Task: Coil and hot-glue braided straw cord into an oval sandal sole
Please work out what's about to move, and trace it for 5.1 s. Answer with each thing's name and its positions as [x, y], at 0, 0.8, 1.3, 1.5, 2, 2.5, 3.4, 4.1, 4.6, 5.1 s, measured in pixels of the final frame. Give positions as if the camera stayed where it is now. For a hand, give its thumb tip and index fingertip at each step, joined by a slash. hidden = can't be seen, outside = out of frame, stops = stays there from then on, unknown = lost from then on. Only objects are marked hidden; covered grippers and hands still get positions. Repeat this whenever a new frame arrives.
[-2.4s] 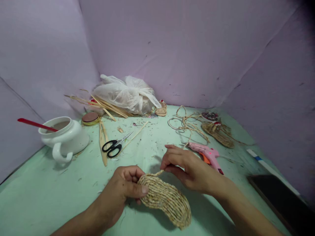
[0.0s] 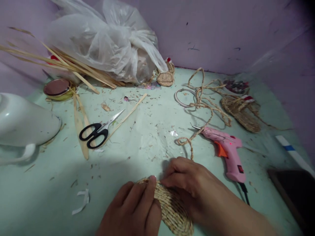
coiled straw sandal sole: [168, 205] [170, 207] [171, 208] [171, 207] [172, 209] [173, 210] [166, 190] [160, 192] [154, 192] [160, 197]
braided straw cord: [204, 111] [206, 113] [207, 112] [206, 111] [208, 113] [210, 115] [210, 110] stops
right hand: [176, 189]/[165, 196] [183, 193]/[176, 196] [191, 193]/[182, 195] [196, 199]/[184, 196] [200, 204]/[185, 200] [199, 209]/[186, 208] [181, 201]/[176, 182] [160, 204]/[161, 194] [170, 200]/[160, 189] [173, 200]/[162, 185]

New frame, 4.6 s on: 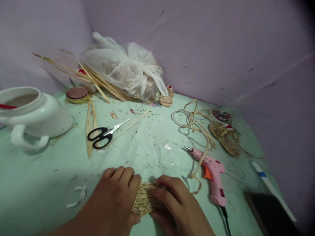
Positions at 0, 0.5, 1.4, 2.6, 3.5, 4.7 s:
coiled straw sandal sole: [145, 197] [150, 202] [155, 198] [145, 199] [159, 199] [155, 191]
left hand: [136, 203]/[139, 191] [145, 211]/[149, 197] [148, 210]/[151, 197] [137, 198]/[146, 190] [150, 209]/[157, 198] [145, 197]/[150, 183]
right hand: [158, 208]/[151, 194] [161, 207]/[153, 190] [168, 213]/[167, 179] [164, 215]/[151, 201] [176, 213]/[172, 189] [179, 209]/[173, 187]

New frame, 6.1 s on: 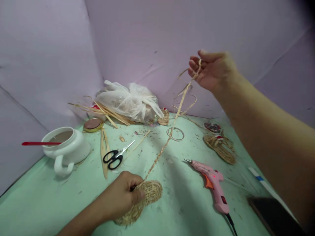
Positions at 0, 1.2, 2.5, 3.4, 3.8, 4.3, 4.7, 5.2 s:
coiled straw sandal sole: [139, 201] [153, 201] [156, 199] [156, 199] [154, 195] [153, 193] [153, 191] [151, 191]
braided straw cord: [178, 113] [185, 152] stops
pink hot glue gun: [212, 178] [209, 175] [206, 195] [207, 195] [209, 193] [208, 192] [209, 191] [212, 191]
left hand: [144, 196]/[135, 200] [159, 197]/[156, 198] [154, 199]/[160, 200] [154, 199]/[161, 200] [154, 196]/[160, 196] [153, 194]/[158, 193] [153, 192]/[157, 191] [152, 190]/[154, 186]
right hand: [199, 67]/[186, 71] [210, 190]/[208, 187] [218, 212]/[201, 215] [217, 213]/[203, 217] [220, 212]/[208, 217] [221, 210]/[210, 217] [222, 209]/[211, 215] [225, 209]/[212, 211]

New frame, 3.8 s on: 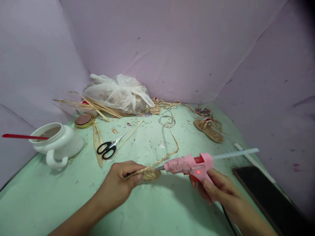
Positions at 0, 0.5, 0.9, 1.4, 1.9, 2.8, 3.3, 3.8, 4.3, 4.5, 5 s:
coiled straw sandal sole: [145, 175] [144, 173] [144, 172] [142, 172] [140, 171] [141, 173] [142, 173] [141, 180] [144, 184] [144, 181] [139, 177]
braided straw cord: [174, 137] [174, 137] [174, 137] [174, 137] [174, 137] [174, 137] [174, 137] [174, 137] [167, 134] [168, 131] [170, 131]
pink hot glue gun: [194, 167] [194, 166] [194, 165] [196, 164] [196, 164] [197, 164] [195, 162] [201, 148] stops
left hand: [144, 176]/[150, 175] [144, 173]/[149, 173] [143, 172]/[148, 172] [142, 170]/[144, 167] [141, 168]/[142, 160] [142, 168]/[143, 162] [144, 170]/[143, 163] [145, 172]/[147, 168] [143, 181]/[148, 185] [142, 178]/[146, 182] [143, 170]/[146, 176]
right hand: [202, 180]/[193, 187] [203, 178]/[195, 186] [203, 177]/[196, 185] [206, 176]/[196, 181] [208, 176]/[197, 179] [209, 176]/[197, 178] [209, 175]/[198, 178] [203, 150]/[202, 158] [164, 162]/[149, 158] [163, 162]/[153, 163] [165, 163]/[152, 167]

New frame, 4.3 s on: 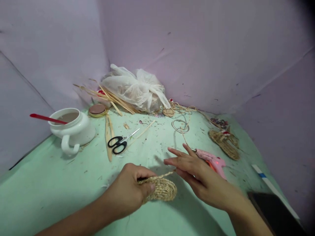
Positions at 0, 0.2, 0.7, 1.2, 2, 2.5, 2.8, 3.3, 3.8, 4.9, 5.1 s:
coiled straw sandal sole: [157, 189] [157, 186] [154, 181] [153, 176] [151, 173] [151, 172] [150, 172] [150, 173] [157, 191] [154, 196] [154, 196]
braided straw cord: [185, 140] [186, 137] [189, 137] [192, 139] [192, 138] [189, 140] [190, 139] [187, 139] [183, 140] [181, 147] [181, 147]
left hand: [158, 186]/[160, 191] [156, 183]/[158, 187] [159, 175]/[159, 181] [155, 171]/[156, 168] [153, 166]/[151, 160] [152, 165]/[151, 159] [152, 164]/[151, 158] [154, 164]/[151, 158] [145, 177]/[145, 178] [155, 204]/[159, 191] [157, 207]/[159, 193]
right hand: [180, 170]/[164, 163] [179, 169]/[167, 169] [181, 171]/[167, 173] [179, 167]/[175, 169] [181, 167]/[172, 169] [183, 175]/[177, 179] [179, 173]/[172, 177] [175, 172]/[167, 179] [169, 174]/[160, 173] [164, 190]/[154, 176] [166, 191]/[154, 178]

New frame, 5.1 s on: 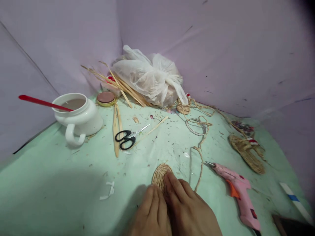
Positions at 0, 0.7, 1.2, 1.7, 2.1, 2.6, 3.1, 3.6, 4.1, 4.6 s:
coiled straw sandal sole: [161, 186] [161, 186] [161, 186] [161, 186] [161, 186] [161, 186] [161, 186] [167, 191] [162, 187] [170, 198]
left hand: [164, 215]/[167, 198] [143, 180]/[144, 189] [153, 217]/[159, 210] [147, 175]/[147, 181] [152, 179]/[146, 191] [159, 178]/[152, 184] [152, 203]/[140, 215] [158, 203]/[151, 219] [165, 181]/[161, 179] [175, 197]/[187, 195]
right hand: [176, 199]/[163, 181] [178, 213]/[166, 194] [182, 229]/[163, 201] [181, 220]/[164, 190] [204, 224]/[188, 206] [247, 203]/[238, 195] [180, 227]/[173, 226] [167, 218]/[175, 196] [172, 221]/[172, 203] [172, 219]/[173, 205]

